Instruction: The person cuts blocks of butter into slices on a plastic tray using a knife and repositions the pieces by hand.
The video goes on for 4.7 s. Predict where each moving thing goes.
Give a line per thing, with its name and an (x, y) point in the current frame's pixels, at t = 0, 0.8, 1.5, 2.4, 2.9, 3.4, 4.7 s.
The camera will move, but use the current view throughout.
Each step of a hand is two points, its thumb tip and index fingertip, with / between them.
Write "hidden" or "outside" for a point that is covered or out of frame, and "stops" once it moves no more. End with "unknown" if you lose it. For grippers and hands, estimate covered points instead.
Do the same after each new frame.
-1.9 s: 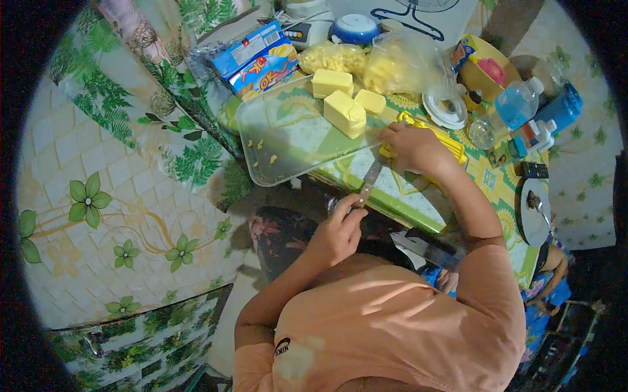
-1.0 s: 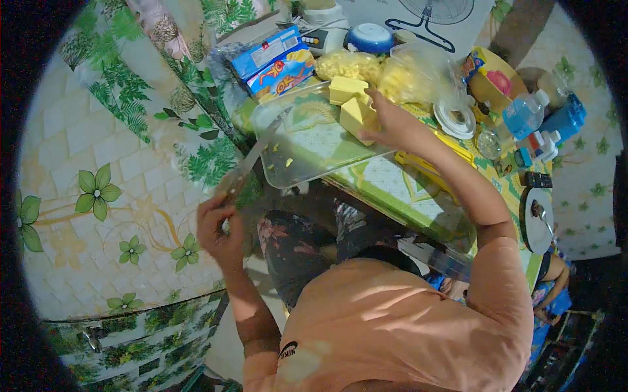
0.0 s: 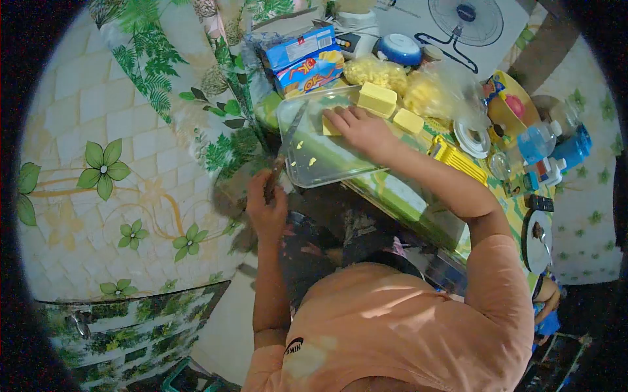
kitchen knife with wooden handle: (287, 140) (288, 136) (315, 156) (322, 153) stops
left hand: (276, 189)/(268, 174) (282, 177)/(271, 156) (309, 200)/(305, 175) (321, 209)/(315, 176) stops
right hand: (348, 131)/(327, 108) (347, 145)/(350, 99) (342, 146)/(350, 110) (340, 145)/(338, 109) stops

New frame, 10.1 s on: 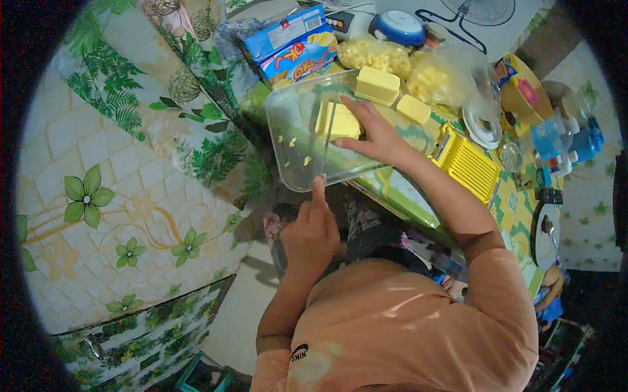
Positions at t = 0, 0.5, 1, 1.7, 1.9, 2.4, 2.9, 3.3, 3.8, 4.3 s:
kitchen knife with wooden handle: (325, 152) (334, 155) stops
left hand: (322, 210)/(316, 178) (331, 215)/(327, 182) stops

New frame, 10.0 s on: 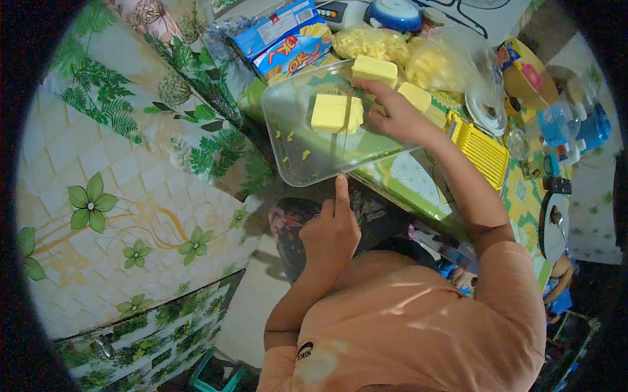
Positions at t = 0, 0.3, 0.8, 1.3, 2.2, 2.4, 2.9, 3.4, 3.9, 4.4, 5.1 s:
left hand: (344, 210)/(339, 175) (343, 211)/(339, 176) (345, 211)/(342, 174) (344, 211)/(341, 175) (338, 213)/(335, 173) (338, 211)/(335, 175) (333, 208)/(325, 170) (336, 195)/(325, 164) (343, 203)/(334, 171) (344, 202)/(335, 169) (343, 209)/(333, 166)

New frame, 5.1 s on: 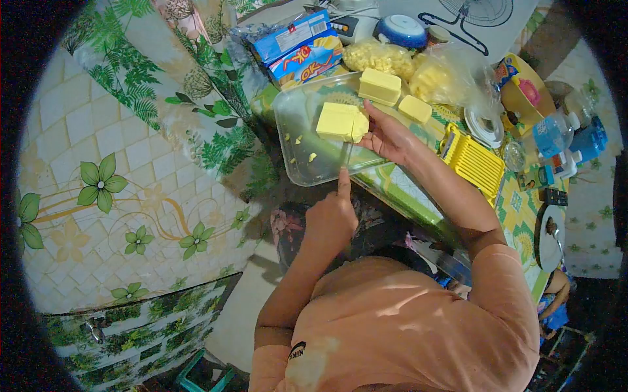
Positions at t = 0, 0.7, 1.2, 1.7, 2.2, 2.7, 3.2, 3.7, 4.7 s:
kitchen knife with wooden handle: (349, 147) (353, 145) (355, 145) (359, 144) (365, 141) (359, 132) (346, 132) (342, 132) (318, 128)
uneven yellow butter slice: (360, 126) (365, 127) (368, 123) (373, 123) (382, 112) (379, 102) (378, 103) (391, 122) hidden
left hand: (344, 209)/(338, 168) (347, 200)/(342, 168) (351, 197)/(347, 165) (354, 194)/(349, 165) (362, 191)/(358, 160) (348, 189)/(348, 158) (348, 182)/(341, 152) (335, 184)/(330, 156) (315, 177)/(311, 149)
right hand: (366, 100)/(348, 111) (361, 105)/(350, 115) (361, 114)/(363, 121) (365, 117)/(367, 115) (375, 108)/(375, 103) (373, 97)/(369, 85) (372, 100)/(369, 89) (392, 142)/(390, 109) (353, 142)/(358, 102)

